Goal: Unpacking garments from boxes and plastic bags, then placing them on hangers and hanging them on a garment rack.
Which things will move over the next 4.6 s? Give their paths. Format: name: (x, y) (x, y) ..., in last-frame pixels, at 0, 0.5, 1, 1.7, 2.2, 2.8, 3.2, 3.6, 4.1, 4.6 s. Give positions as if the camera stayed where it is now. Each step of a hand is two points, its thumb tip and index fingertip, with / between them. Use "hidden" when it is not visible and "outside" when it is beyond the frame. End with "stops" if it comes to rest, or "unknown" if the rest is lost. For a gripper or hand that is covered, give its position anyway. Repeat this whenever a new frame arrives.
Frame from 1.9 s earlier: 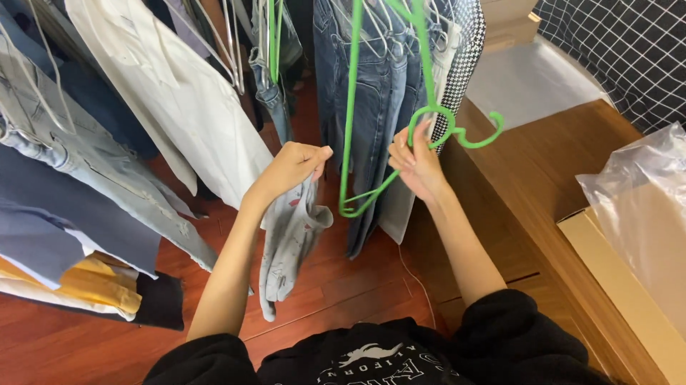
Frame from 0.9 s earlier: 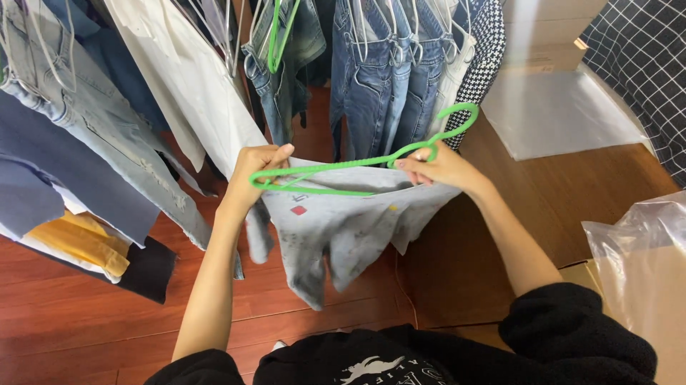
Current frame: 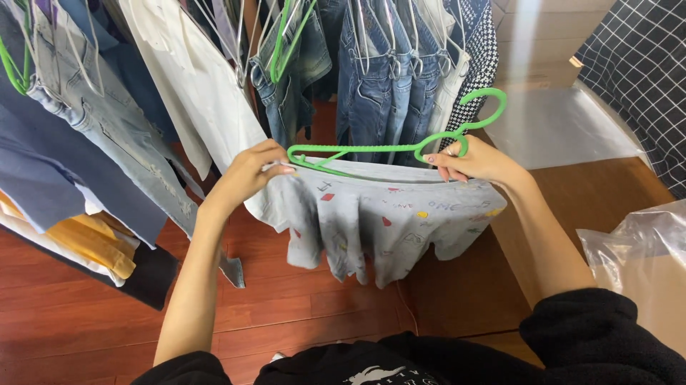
green plastic hanger: (413, 158) (395, 158) (392, 136) (355, 1) outside outside outside outside hidden hidden
grey printed shirt: (375, 222) (378, 229) (379, 208) (335, 142) (333, 97) (332, 99) (344, 78) (344, 78) hidden hidden
left hand: (293, 169)/(287, 168) (332, 164)/(331, 146) (326, 127)/(320, 107) (358, 22)/(357, 39) outside outside outside (401, 30)/(409, 36) (518, 153)/(517, 168) (612, 194)/(607, 204)
right hand: (423, 160)/(446, 184) (399, 161)/(413, 176) (399, 141)/(399, 155) (341, 45)/(338, 38) outside outside outside (522, 82)/(529, 64) (684, 337)/(661, 329) outside

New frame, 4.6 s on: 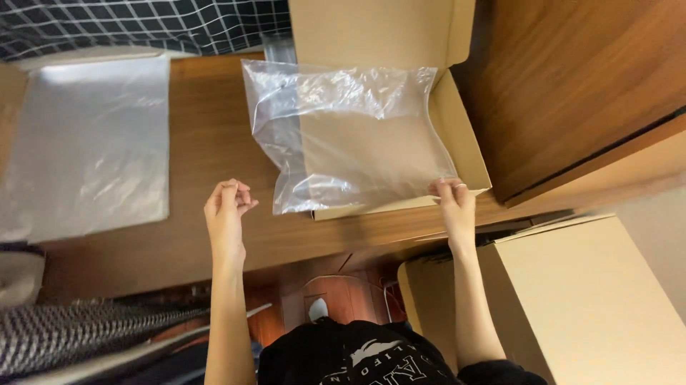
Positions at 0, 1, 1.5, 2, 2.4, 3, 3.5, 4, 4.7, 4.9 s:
empty clear plastic bag: (348, 137) (342, 141) (334, 147) (346, 162) (325, 157) (231, 183) (147, 148) (85, 155) (99, 151) (105, 155)
left hand: (234, 184)/(246, 193) (271, 155)/(270, 174) (232, 162)/(232, 163) (221, 189)/(222, 183) (208, 178)/(214, 181) (111, 263)/(112, 263) (32, 236)/(18, 239) (104, 212)/(81, 224) (101, 212)/(88, 200) (98, 224)/(76, 213)
right hand: (439, 179)/(430, 185) (429, 172)/(453, 168) (434, 141)/(438, 136) (452, 121)/(437, 127) (425, 109)/(424, 105) (267, 96)/(269, 86) (204, 76)/(196, 36) (195, 116)/(203, 100) (160, 147)/(153, 139) (159, 145)/(152, 144)

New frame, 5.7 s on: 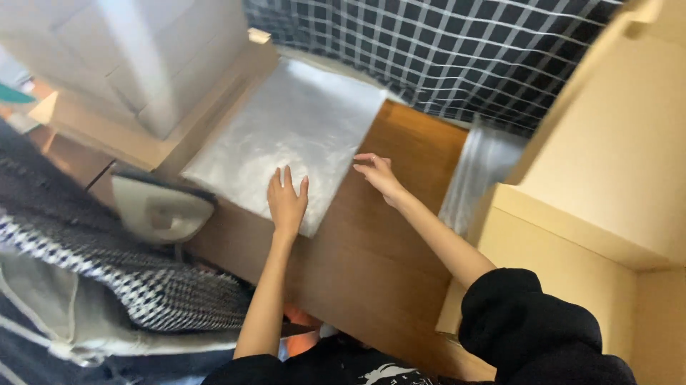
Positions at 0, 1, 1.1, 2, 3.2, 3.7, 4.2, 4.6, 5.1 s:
cardboard mailer box: (584, 251) (558, 248) (562, 253) (617, 368) (544, 324) (554, 322) (565, 321) (561, 325) (543, 342)
left hand: (306, 178)/(287, 168) (519, 161)/(515, 164) (520, 172)/(515, 177) (567, 324)/(579, 295) outside/(461, 359) outside/(485, 356) (490, 362)/(447, 323) (502, 360)/(469, 328) (404, 362)/(409, 338)
right hand: (356, 167)/(358, 160) outside outside outside outside outside outside outside outside

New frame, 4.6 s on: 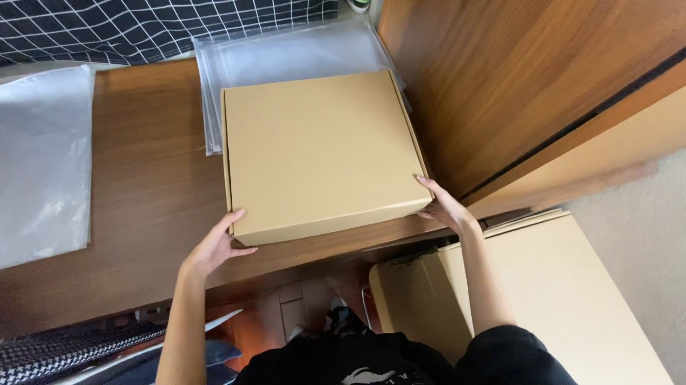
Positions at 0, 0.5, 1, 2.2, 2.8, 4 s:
cardboard mailer box: (322, 155) (312, 176) (340, 238) outside outside (611, 279)
left hand: (245, 207)/(244, 205) (215, 269)/(223, 249) (204, 339)/(214, 309) (611, 312)/(579, 281) (554, 302)/(554, 283) (555, 304)/(561, 287)
right hand: (416, 167)/(420, 178) (425, 253)/(417, 245) outside/(458, 369) outside outside (627, 335)/(640, 330)

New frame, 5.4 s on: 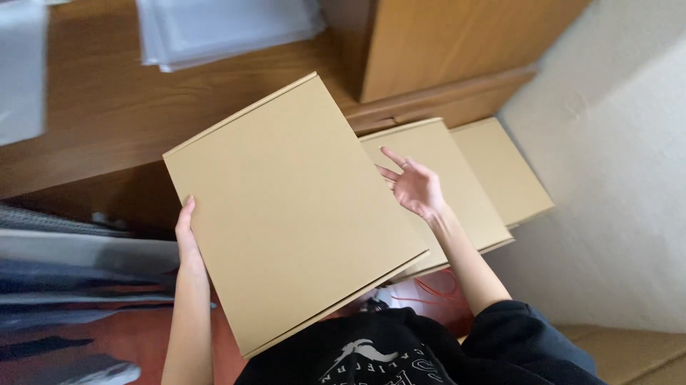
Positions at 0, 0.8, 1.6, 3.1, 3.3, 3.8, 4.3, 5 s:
cardboard mailer box: (295, 214) (171, 114) (225, 50) (253, 51) (240, 26) (225, 2) (242, 18) (242, 18)
left hand: (194, 194)/(201, 194) (83, 149)/(117, 162) (163, 42)/(171, 95) (94, 1)/(116, 19) outside outside outside (209, 73)/(202, 69)
right hand: (407, 158)/(382, 146) (252, 115)/(227, 122) (300, 51)/(283, 56) outside outside outside outside (291, 62)/(301, 53)

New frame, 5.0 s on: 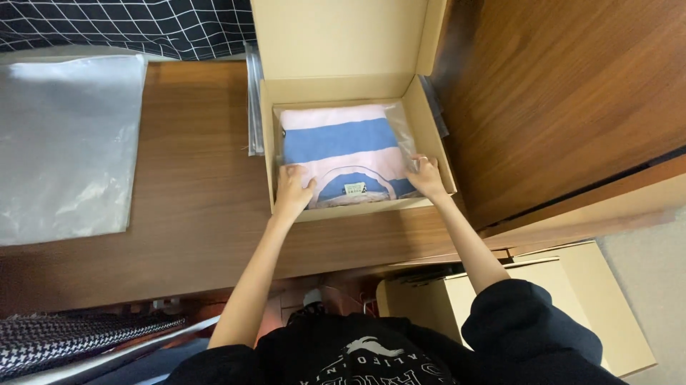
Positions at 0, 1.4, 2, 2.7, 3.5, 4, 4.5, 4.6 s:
bagged pink and blue striped shirt: (343, 153) (348, 147) (363, 165) (355, 170) (359, 171) (351, 167) stops
left hand: (316, 182)/(308, 174) (307, 186)/(305, 178) (305, 179)/(289, 146) (270, 218)/(263, 215) (276, 227)/(293, 212) (276, 222)/(279, 231) (270, 207)/(273, 220) (269, 202)/(276, 214)
right hand: (400, 172)/(412, 160) (400, 185)/(409, 182) (445, 163)/(437, 154) (464, 211)/(466, 203) (326, 242)/(322, 220) (283, 229)/(286, 227) (333, 218)/(331, 216) (366, 211)/(367, 210)

